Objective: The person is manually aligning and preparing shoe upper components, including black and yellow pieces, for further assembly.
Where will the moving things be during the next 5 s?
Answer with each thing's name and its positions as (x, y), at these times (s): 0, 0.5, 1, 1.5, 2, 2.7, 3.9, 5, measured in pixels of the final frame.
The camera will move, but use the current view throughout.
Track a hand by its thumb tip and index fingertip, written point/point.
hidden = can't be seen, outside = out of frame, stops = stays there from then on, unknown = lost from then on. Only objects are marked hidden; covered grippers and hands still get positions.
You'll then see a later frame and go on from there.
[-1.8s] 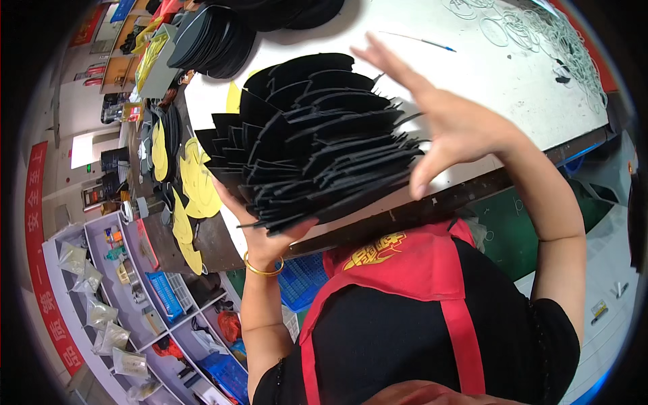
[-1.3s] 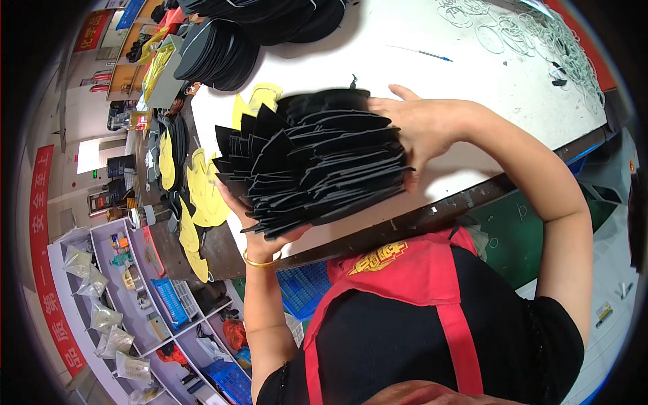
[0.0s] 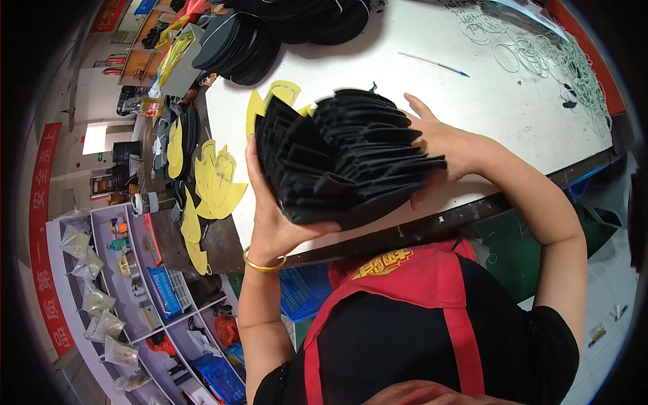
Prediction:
stack of black shoe upper pieces: (344, 157) (338, 167) (371, 203) (371, 205) (354, 220) (355, 243) (388, 210) (308, 271)
white rubber band: hidden hidden hidden (476, 23) (434, 156) (386, 190) (395, 236) (311, 276)
left hand: (345, 233)/(252, 141) (338, 241)/(262, 169) (323, 201)/(331, 175) (328, 205)/(331, 175) (316, 242)/(312, 197) (363, 184)/(371, 170) (291, 266)/(295, 237) (309, 286)/(328, 278)
right hand: (423, 199)/(378, 153) (405, 215)/(376, 164) (485, 42)/(484, 38) (481, 10)/(465, 9) (404, 167)/(372, 141) (358, 226)/(350, 194) (415, 204)/(406, 151) (287, 204)/(292, 201)

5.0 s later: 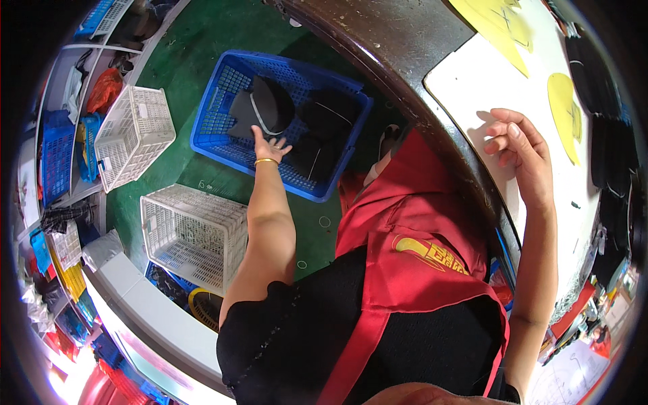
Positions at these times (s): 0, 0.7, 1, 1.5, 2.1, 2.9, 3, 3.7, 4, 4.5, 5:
stack of black shoe upper pieces: hidden hidden hidden hidden (575, 42) (513, 201) (511, 214) (567, 140) (547, 149) (553, 152) (538, 133)
left hand: (250, 124)/(265, 135) outside unknown
right hand: (507, 123)/(491, 114) (572, 171)/(569, 165) unknown

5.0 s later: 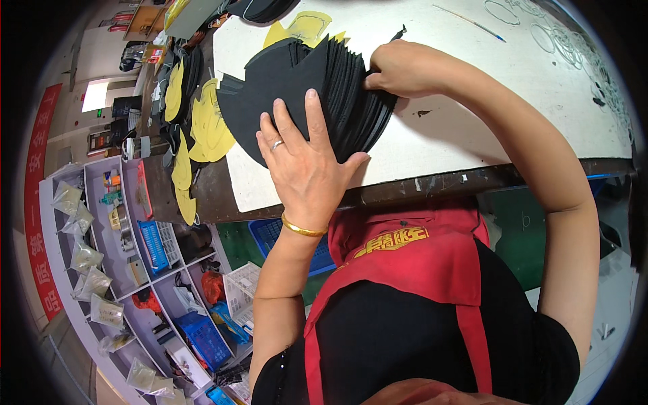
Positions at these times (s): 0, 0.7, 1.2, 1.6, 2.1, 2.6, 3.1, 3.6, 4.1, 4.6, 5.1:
stack of black shoe upper pieces: (306, 101) (267, 112) (251, 124) (257, 116) (236, 127) (310, 91) (294, 99) (295, 99) (294, 112) (300, 104) (304, 116)
thick batch of black shoe upper pieces: hidden hidden hidden hidden (271, 102) outside hidden hidden hidden hidden hidden
thin pile of black shoe upper pieces: hidden hidden hidden hidden hidden hidden hidden hidden hidden (385, 23) (405, 7)
left hand: (357, 156)/(307, 90) (301, 145)/(213, 112) (267, 140)/(203, 134) (272, 135)/(213, 126) (226, 141)/(194, 129) (267, 122)/(277, 105) (339, 145)/(304, 93) (320, 139)/(285, 107) (279, 122)/(259, 116) (292, 132)/(304, 98) (251, 143)/(261, 112)
right hand: (366, 81)/(385, 74) (301, 109)/(302, 92) (263, 114)/(276, 105) (250, 125)/(281, 72) (269, 102)/(275, 88) unknown

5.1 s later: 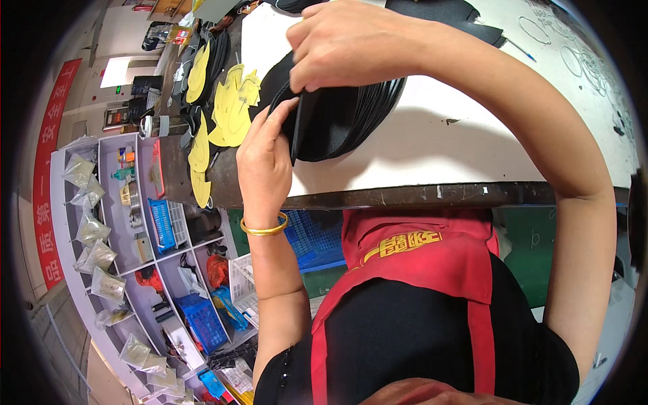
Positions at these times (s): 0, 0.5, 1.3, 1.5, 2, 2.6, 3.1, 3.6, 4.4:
stack of black shoe upper pieces: (334, 109) (337, 98) (328, 96) (335, 91) (330, 96) (326, 95) (323, 98) (327, 112) (334, 94)
thin pile of black shoe upper pieces: (446, 17) (446, 17) (446, 17) (433, 32) (442, 27) stops
left hand: (278, 131)/(291, 101) (333, 139)/(296, 95) (351, 132)/(330, 100) (346, 133)/(321, 100) (319, 128)/(315, 100) (330, 130)/(318, 102) (321, 129)/(309, 102) (225, 127)/(223, 100) (345, 135)/(320, 100)
right hand: (315, 80)/(300, 80) (321, 88)/(313, 80) (460, 8)/outside (479, 53)/(466, 34) (397, 78)/(380, 71) (395, 101)/(376, 96) (381, 114)/(362, 105) (311, 74)/(287, 71) (414, 104)/(387, 92)

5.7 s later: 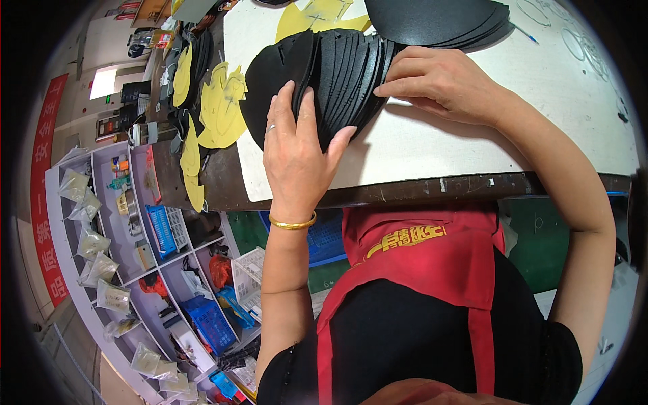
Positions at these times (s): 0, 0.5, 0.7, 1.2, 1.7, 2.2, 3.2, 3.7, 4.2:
stack of black shoe upper pieces: (319, 86) (321, 84) (318, 83) (315, 96) (339, 79) (327, 86) (333, 91) (334, 83) (331, 90)
thin pile of black shoe upper pieces: (435, 19) (435, 19) (435, 19) (435, 19) (435, 19) (435, 19) (435, 19) (414, 23) (429, 26)
fanned batch of black shoe upper pieces: hidden hidden hidden (221, 26) (252, 58) stops
left hand: (345, 126)/(309, 92) (323, 119)/(303, 88) (308, 123)/(304, 80) (221, 57)/(223, 30) (349, 120)/(325, 82) (340, 125)/(314, 96) (301, 114)/(277, 89) (347, 124)/(333, 101) (296, 108)/(287, 68)
right hand: (406, 99)/(382, 89) (402, 100)/(381, 88) (403, 95)/(386, 83) (372, 90)/(354, 73) (387, 36)/(379, 32) (384, 52)/(377, 47) (312, 9)/(286, 4) (442, 39)/(424, 18) (384, 76)/(366, 69)

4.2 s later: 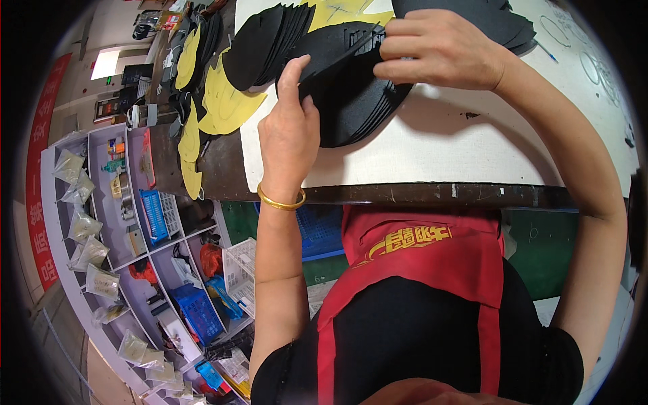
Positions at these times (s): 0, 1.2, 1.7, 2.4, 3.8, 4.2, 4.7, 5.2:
stack of black shoe upper pieces: (344, 83) (350, 75) (352, 79) (347, 76) (347, 84) (349, 74) (347, 69) (342, 71)
left hand: (305, 99)/(301, 56) (337, 112)/(333, 81) (356, 121)/(339, 91) (347, 114)/(367, 87) (277, 72)/(256, 48) (354, 126)/(328, 80) (348, 117)/(334, 82) (338, 116)/(328, 80)
right hand: (399, 74)/(382, 65) outside (460, 64)/(465, 56) (431, 67)/(438, 62) (425, 56)/(425, 55) (426, 53)/(431, 51) (425, 53)/(429, 50) (422, 51)/(426, 48)

